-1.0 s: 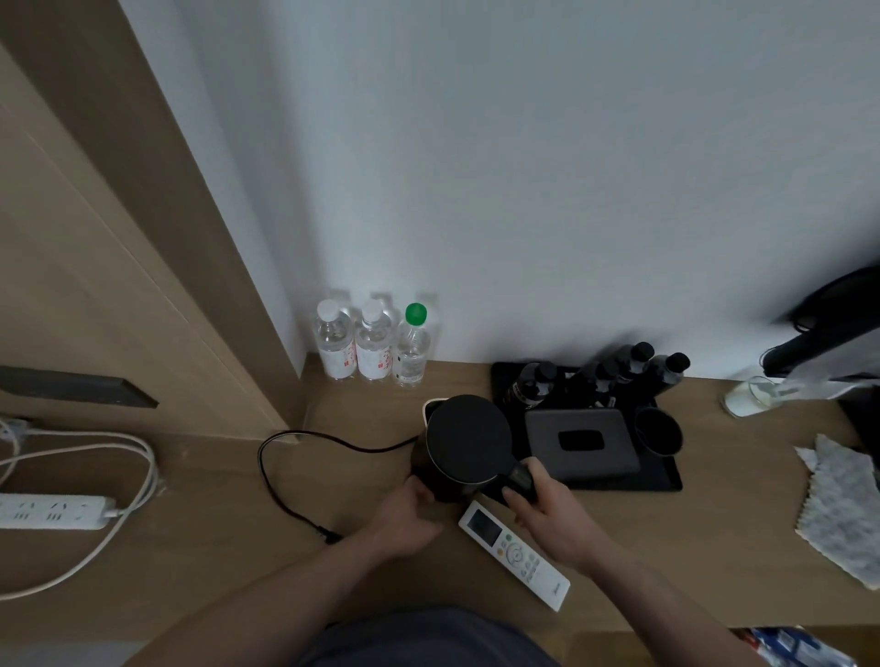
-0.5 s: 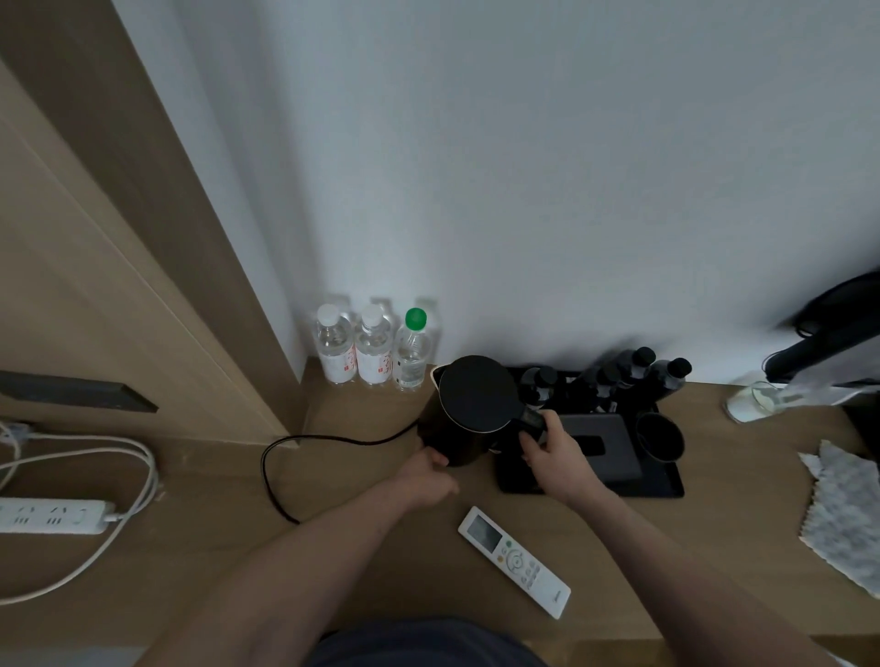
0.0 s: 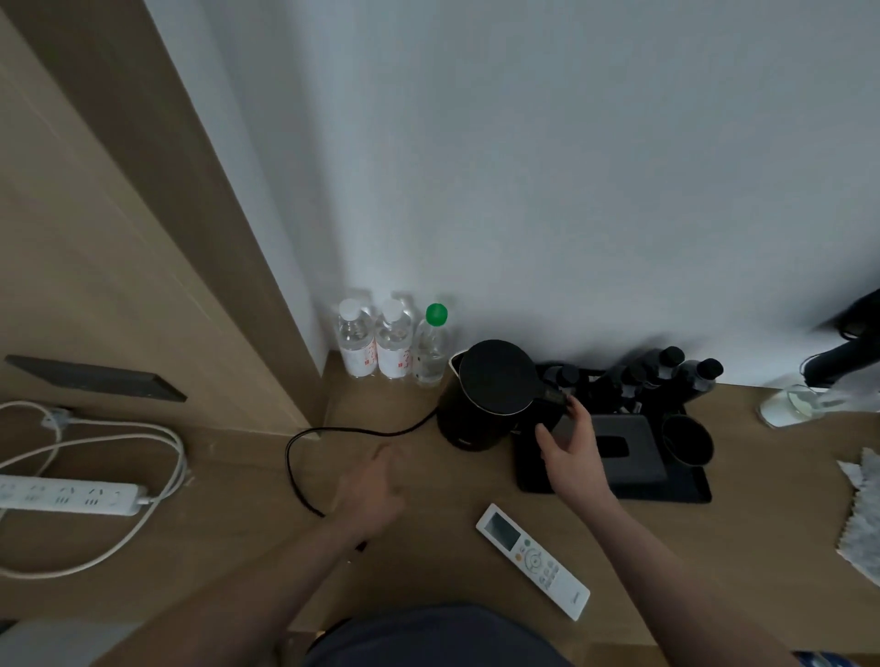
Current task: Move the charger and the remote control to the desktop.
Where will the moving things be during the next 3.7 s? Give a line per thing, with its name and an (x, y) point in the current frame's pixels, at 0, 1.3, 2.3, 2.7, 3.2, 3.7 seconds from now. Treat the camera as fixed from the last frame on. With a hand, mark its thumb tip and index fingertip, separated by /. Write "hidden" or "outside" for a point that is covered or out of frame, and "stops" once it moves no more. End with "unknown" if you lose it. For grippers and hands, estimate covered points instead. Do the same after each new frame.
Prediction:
white remote control: (533, 561) (527, 558) (748, 593) (749, 507) (728, 454) (725, 439)
black power cord with plug: (300, 441) (348, 437) stops
left hand: (401, 496)/(405, 461) (413, 580)/(402, 510) (584, 639)/(547, 560) (613, 606)/(556, 565) (621, 607)/(548, 559) (619, 611)/(550, 568)
right hand: (537, 424)/(570, 394) (554, 593)/(552, 557) (750, 639)/(744, 619) (751, 546)/(743, 533) (741, 492)/(731, 477) (743, 524)/(743, 492)

